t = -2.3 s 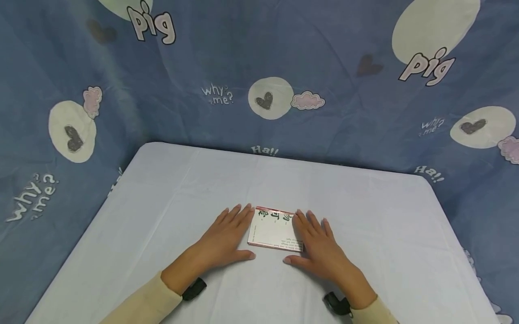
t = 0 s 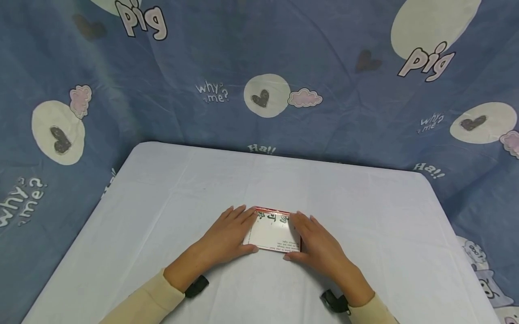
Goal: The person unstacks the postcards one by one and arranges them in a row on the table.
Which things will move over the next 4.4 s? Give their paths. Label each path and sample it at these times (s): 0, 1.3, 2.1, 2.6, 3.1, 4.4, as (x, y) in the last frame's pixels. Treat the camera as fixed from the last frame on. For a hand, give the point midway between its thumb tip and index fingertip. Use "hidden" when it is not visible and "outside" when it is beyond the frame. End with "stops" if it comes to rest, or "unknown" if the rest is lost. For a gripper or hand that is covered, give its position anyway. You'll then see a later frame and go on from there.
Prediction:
white postcard with green characters: (272, 230) (272, 230) (271, 230) (271, 229) (269, 224) (264, 210)
left hand: (249, 230) (249, 230) (247, 230) (247, 230) (246, 225) (242, 212)

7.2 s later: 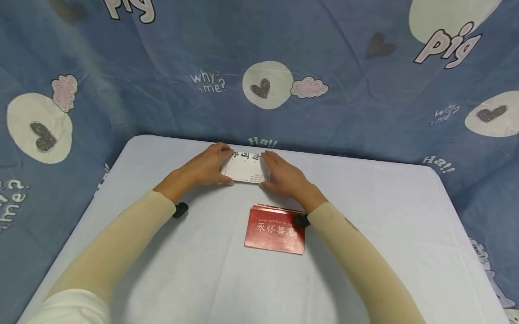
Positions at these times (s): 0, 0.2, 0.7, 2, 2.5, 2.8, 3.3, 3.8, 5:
left hand: (227, 168) (226, 166) (222, 164) (217, 164) (229, 168) (240, 177) (248, 197) (253, 217) (254, 224)
right hand: (254, 169) (253, 166) (249, 166) (248, 167) (253, 174) (253, 185) (256, 206) (266, 222) (283, 230)

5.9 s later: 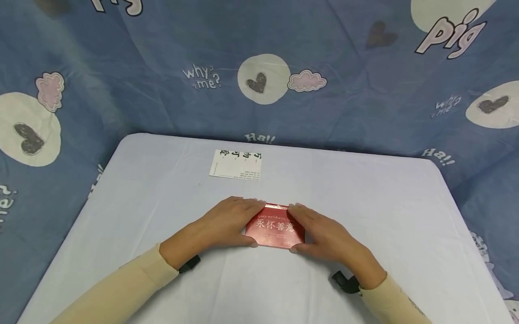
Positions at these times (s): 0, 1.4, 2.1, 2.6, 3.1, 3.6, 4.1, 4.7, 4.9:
red postcard with one line of large characters: (275, 228) (277, 224) (277, 225) (276, 223) (276, 225) (278, 221) (282, 213) (289, 202) (292, 198)
left hand: (253, 223) (257, 220) (256, 222) (256, 222) (255, 223) (256, 218) (260, 210) (268, 199) (271, 196)
right hand: (283, 228) (285, 227) (284, 228) (283, 227) (283, 229) (287, 223) (291, 215) (299, 204) (301, 200)

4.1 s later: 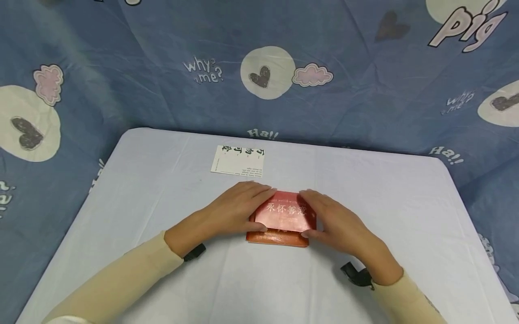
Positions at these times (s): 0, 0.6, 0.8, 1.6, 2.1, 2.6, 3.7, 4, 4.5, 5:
red postcard with one line of large characters: (285, 212) (292, 200) (295, 197) (298, 180) (295, 172) (294, 168) stops
orange postcard with white characters: (277, 237) (277, 237) (277, 237) (277, 237) (277, 237) (277, 237) (277, 237) (277, 237) (277, 237) (284, 223)
left hand: (262, 209) (271, 197) (273, 193) (278, 176) (275, 168) (273, 164) (272, 165) (271, 170) (266, 200) (259, 223)
right hand: (294, 214) (302, 203) (304, 199) (306, 182) (303, 173) (301, 169) (300, 168) (303, 174) (299, 200) (290, 224)

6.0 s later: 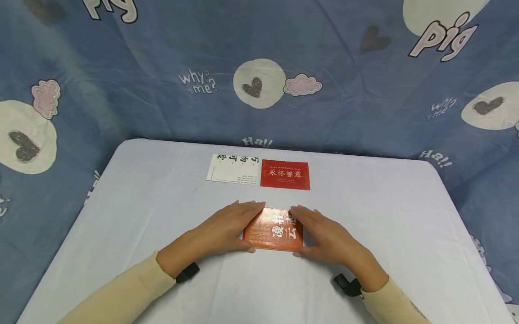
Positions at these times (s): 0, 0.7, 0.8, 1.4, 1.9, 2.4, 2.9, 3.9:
orange postcard with white characters: (273, 229) (274, 229) (274, 229) (275, 228) (281, 224) (291, 215) (308, 204) (320, 193)
left hand: (252, 226) (251, 226) (251, 226) (254, 226) (259, 221) (270, 213) (286, 201) unknown
right hand: (285, 231) (285, 229) (285, 229) (287, 229) (294, 225) (303, 217) (316, 206) (329, 194)

